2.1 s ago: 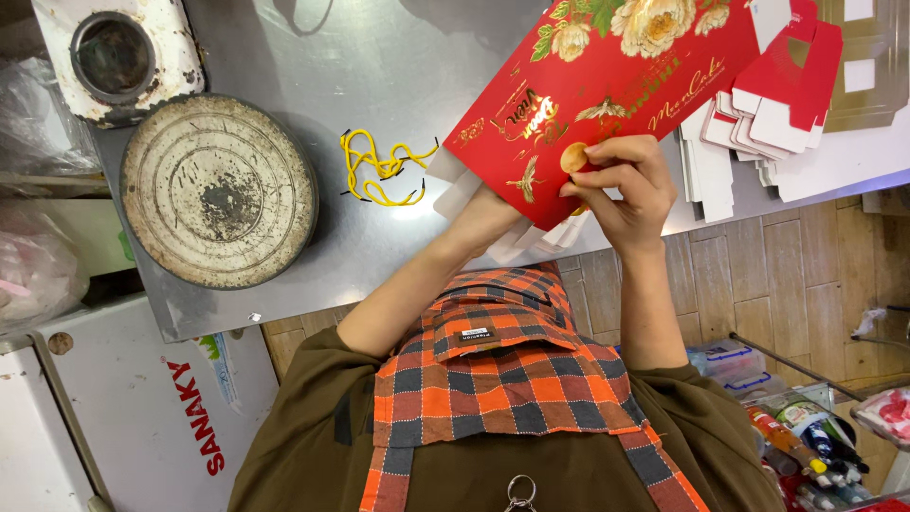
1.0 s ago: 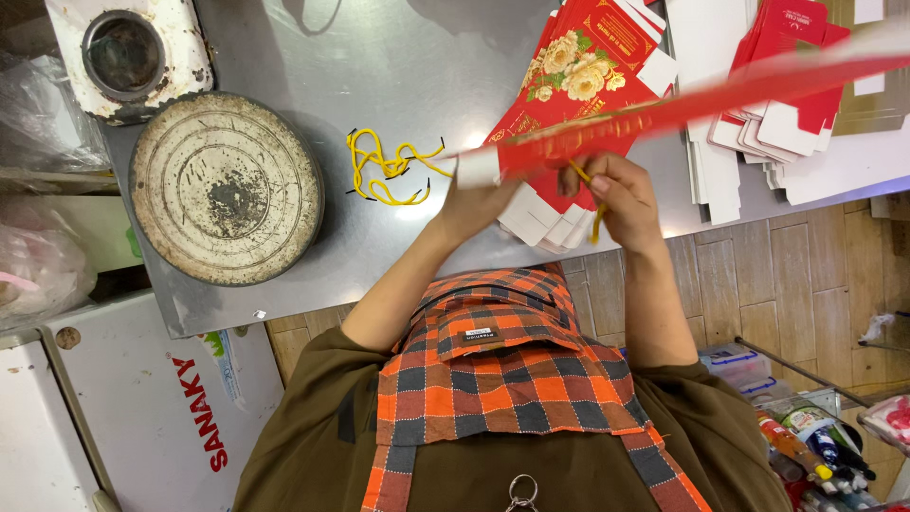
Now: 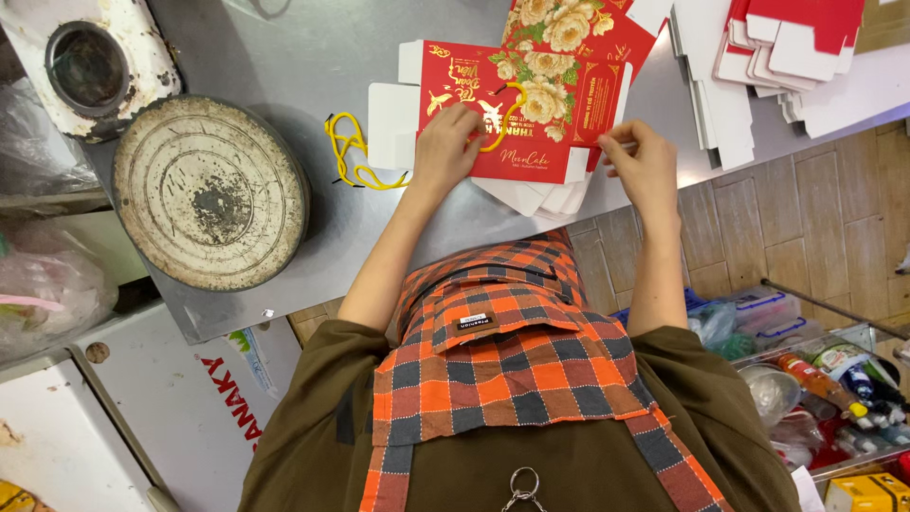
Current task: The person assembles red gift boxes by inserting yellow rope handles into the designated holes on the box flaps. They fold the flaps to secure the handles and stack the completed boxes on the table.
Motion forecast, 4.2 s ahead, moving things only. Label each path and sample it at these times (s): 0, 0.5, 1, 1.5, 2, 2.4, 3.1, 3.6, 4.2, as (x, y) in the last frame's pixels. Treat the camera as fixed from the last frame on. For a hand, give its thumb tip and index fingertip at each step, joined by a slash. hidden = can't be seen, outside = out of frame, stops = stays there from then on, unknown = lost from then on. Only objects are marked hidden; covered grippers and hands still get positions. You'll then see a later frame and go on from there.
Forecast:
red floral gift box: (509, 114) (508, 116) (511, 117) (505, 117) (500, 111) (500, 108) (529, 104) (528, 128) (532, 125)
yellow rope handle: (505, 119) (518, 105) (513, 112) (523, 128) (497, 144) (430, 141) (448, 139) (460, 133) (466, 128)
left hand: (485, 134)/(478, 129) (520, 94)/(509, 85) (506, 96)/(509, 108) (519, 111)/(512, 114) (505, 123)/(512, 116) (499, 138)/(501, 135) (514, 145)/(514, 138) (526, 160)/(527, 154) (532, 164)/(527, 157)
right hand: (602, 139)/(605, 140) (592, 134)/(617, 133) (596, 133)/(594, 120) (595, 136)/(574, 118) (555, 149)/(549, 135) (551, 151)/(541, 136) (581, 191)/(563, 157) (593, 146)/(567, 114) (575, 142)/(568, 117)

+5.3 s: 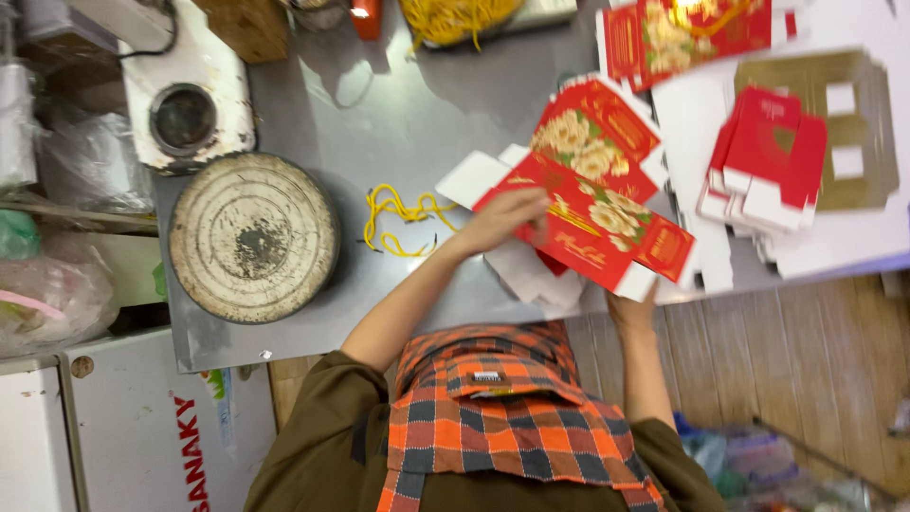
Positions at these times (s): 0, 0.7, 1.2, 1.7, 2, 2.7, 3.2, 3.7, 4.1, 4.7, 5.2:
red floral gift box: (576, 220) (502, 260) (506, 247) (498, 220) (519, 195) (508, 136) (530, 145) (511, 127) (514, 160) (347, 188) (282, 224)
left hand: (543, 200)/(540, 221) (497, 220)/(497, 206) (464, 161)/(458, 141) outside (484, 350)/(493, 251) (413, 143)/(358, 116) (416, 235)/(417, 193) (299, 219)/(416, 167) (287, 212)/(372, 154) (246, 273)/(282, 222) (240, 314)/(272, 279)
right hand: (605, 266)/(617, 248) (594, 271)/(578, 252) (583, 254)/(571, 254) (582, 238)/(578, 243) (596, 231)/(584, 215) (601, 179)/(603, 144) (631, 169)/(633, 127) (620, 156)/(629, 106) (622, 174)/(614, 139) (552, 135)/(557, 118) (461, 178)/(460, 174)

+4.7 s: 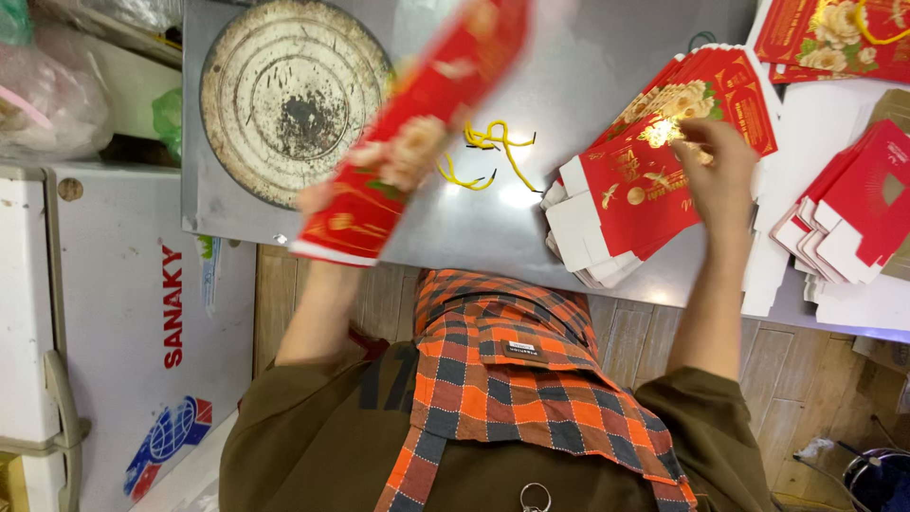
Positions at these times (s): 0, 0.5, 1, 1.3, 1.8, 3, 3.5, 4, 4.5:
red floral gift box: (419, 121) (326, 133) (455, 106) (493, 116) (543, 115) (576, 134) (582, 151) (579, 149) (570, 153)
yellow rope handle: hidden hidden hidden (471, 43) (501, 66) (534, 99) (548, 111) (553, 108) hidden
yellow rope handle: (508, 149) (506, 154) (614, 95) (541, 169) (567, 196) (573, 219) (574, 227) (592, 198) (624, 197)
left hand: (286, 184)/(332, 133) (259, 221)/(297, 189) (347, 166)/(429, 126) (416, 194)/(474, 136) (476, 233)/(505, 193) (552, 202)/(550, 178) (560, 199)/(558, 173) (554, 193)/(562, 168) (483, 254)/(540, 189)
right hand: (665, 143)/(677, 125) (527, 146)/(527, 141) (642, 91)/(652, 81) (546, 141)/(553, 128) (554, 154)/(564, 140) (584, 188)/(589, 181) (584, 188)/(599, 181) (595, 189)/(602, 170) (624, 182)/(620, 156)

